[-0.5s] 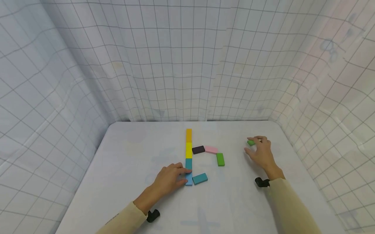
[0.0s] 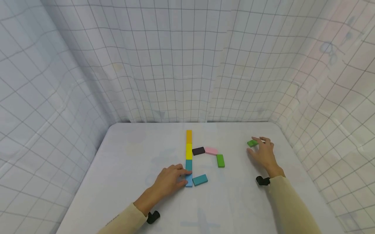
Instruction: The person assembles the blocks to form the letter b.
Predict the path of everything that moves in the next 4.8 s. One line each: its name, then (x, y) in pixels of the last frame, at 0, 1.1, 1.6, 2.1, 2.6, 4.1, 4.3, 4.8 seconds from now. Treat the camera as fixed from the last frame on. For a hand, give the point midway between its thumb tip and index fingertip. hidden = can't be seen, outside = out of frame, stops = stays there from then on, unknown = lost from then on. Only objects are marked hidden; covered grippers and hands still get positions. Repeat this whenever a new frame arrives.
green block: (253, 143) (253, 143) (253, 144) (252, 144) (252, 146) (237, 153) (234, 155) (225, 161)
right hand: (244, 143) (245, 144) (245, 144) (244, 144) (243, 145) (229, 154) (225, 155) (216, 162)

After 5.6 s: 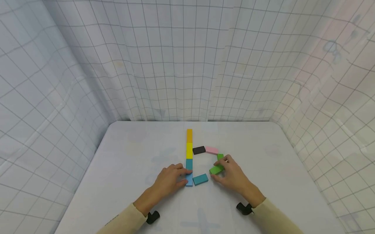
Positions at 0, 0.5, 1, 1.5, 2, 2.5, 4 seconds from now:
right hand: (207, 172) (206, 173) (206, 172) (203, 172) (199, 178) (200, 177) (212, 166)

